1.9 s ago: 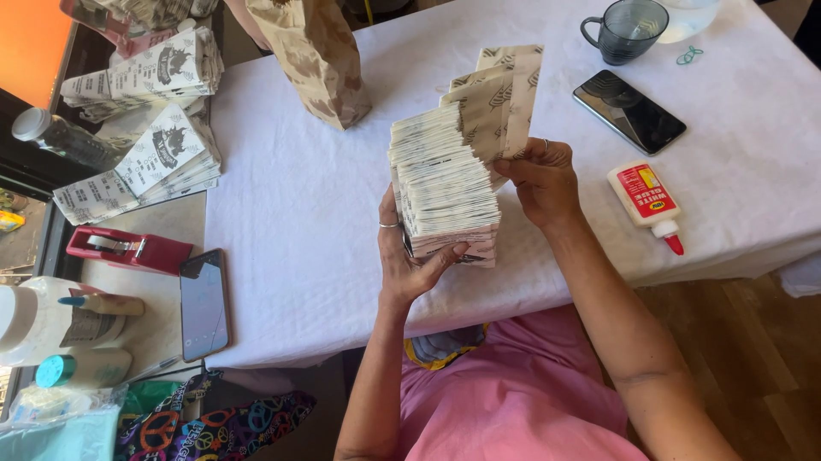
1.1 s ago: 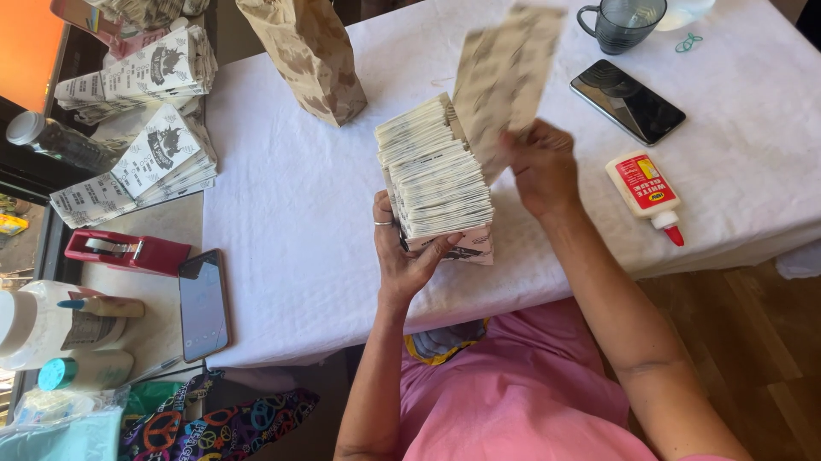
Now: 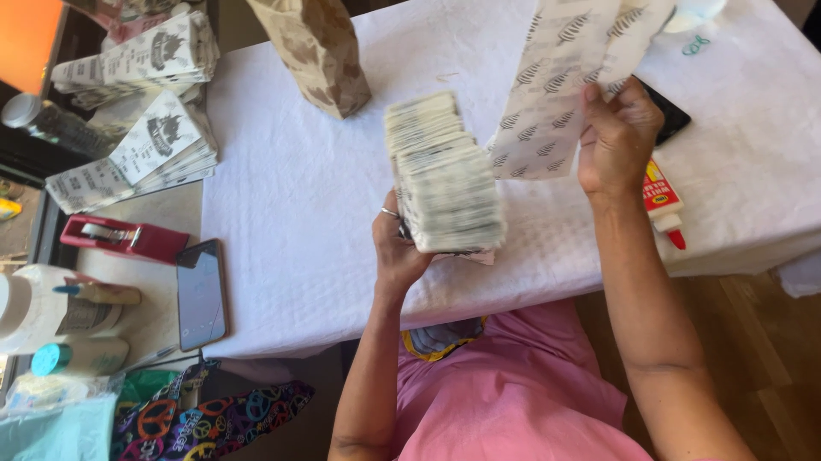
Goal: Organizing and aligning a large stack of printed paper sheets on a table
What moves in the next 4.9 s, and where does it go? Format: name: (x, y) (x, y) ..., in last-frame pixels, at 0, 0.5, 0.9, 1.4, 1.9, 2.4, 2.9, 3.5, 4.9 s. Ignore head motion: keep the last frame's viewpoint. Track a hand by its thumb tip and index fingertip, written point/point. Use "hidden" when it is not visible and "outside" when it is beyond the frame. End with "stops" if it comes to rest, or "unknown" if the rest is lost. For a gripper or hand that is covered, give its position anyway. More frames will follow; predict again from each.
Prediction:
thick stack of printed paper wrappers: (444, 182) (397, 197) (399, 225) (344, 250) stops
small bunch of printed paper wrappers: (564, 77) (550, 91) (540, 140) (487, 135) (330, 174) (372, 170) (366, 174) (355, 155) (348, 207)
left hand: (448, 223)/(420, 195) (385, 178)/(384, 176) (386, 229)/(408, 218) (328, 181)/(402, 219) (331, 207)/(322, 170) (338, 184)/(340, 152) (356, 201)/(344, 160) (321, 193)/(340, 168) (320, 257)/(295, 220)
right hand: (583, 87)/(593, 72) (571, 98)/(585, 81) (554, 112)/(551, 90) (493, 143)/(500, 146) (374, 147)/(367, 108) (379, 160)/(391, 146) (373, 162)/(389, 145) (368, 162)/(397, 150) (385, 175)/(382, 150)

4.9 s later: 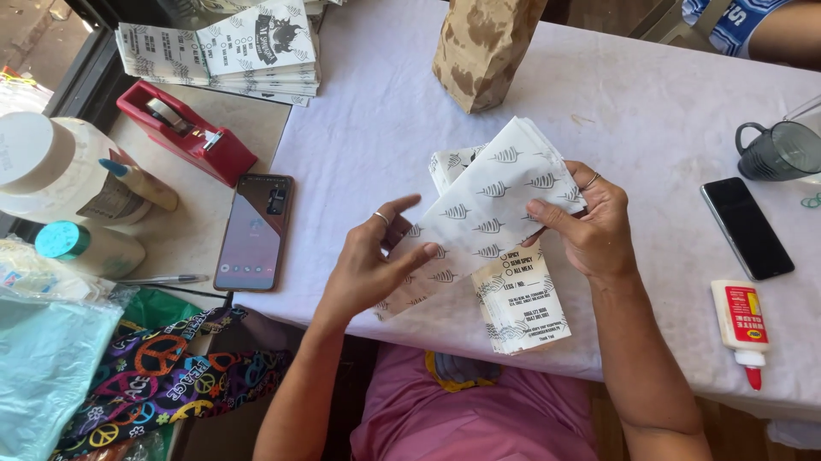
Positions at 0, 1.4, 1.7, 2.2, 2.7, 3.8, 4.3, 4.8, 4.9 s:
small bunch of printed paper wrappers: (481, 215) (503, 190) (502, 189) (502, 190) (484, 224) (448, 228) (465, 229) (520, 181) (520, 181)
left hand: (437, 256)/(415, 202) (390, 266)/(394, 246) (388, 264)/(392, 245) (383, 256)/(385, 247) (417, 259)/(412, 237) (414, 253)/(410, 264) (423, 251)/(422, 258) (406, 248)/(415, 250) (411, 255)/(415, 245)
right hand: (534, 200)/(539, 174) (580, 168)/(597, 152) (581, 167)/(596, 154) (572, 172)/(587, 163) (550, 193)/(558, 177) (533, 199)/(538, 192) (533, 205)/(536, 186) (589, 161)/(612, 159) (591, 160)/(614, 157)

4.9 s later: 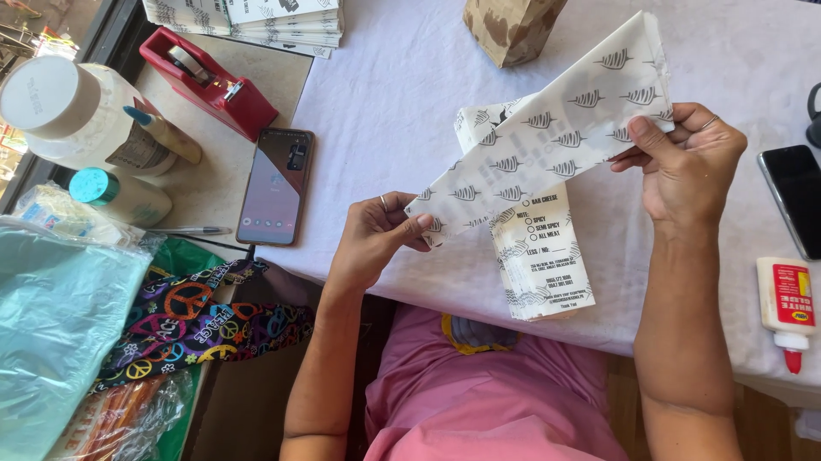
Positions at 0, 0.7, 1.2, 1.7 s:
small bunch of printed paper wrappers: (549, 141) (538, 148) (482, 203) (449, 210)
left hand: (428, 217)/(432, 207) (423, 226)/(418, 206) (437, 234)/(438, 229) (409, 234)/(411, 239)
right hand: (632, 119)/(659, 117) (630, 124)/(643, 123) (558, 164)/(567, 159) (573, 158)/(564, 139)

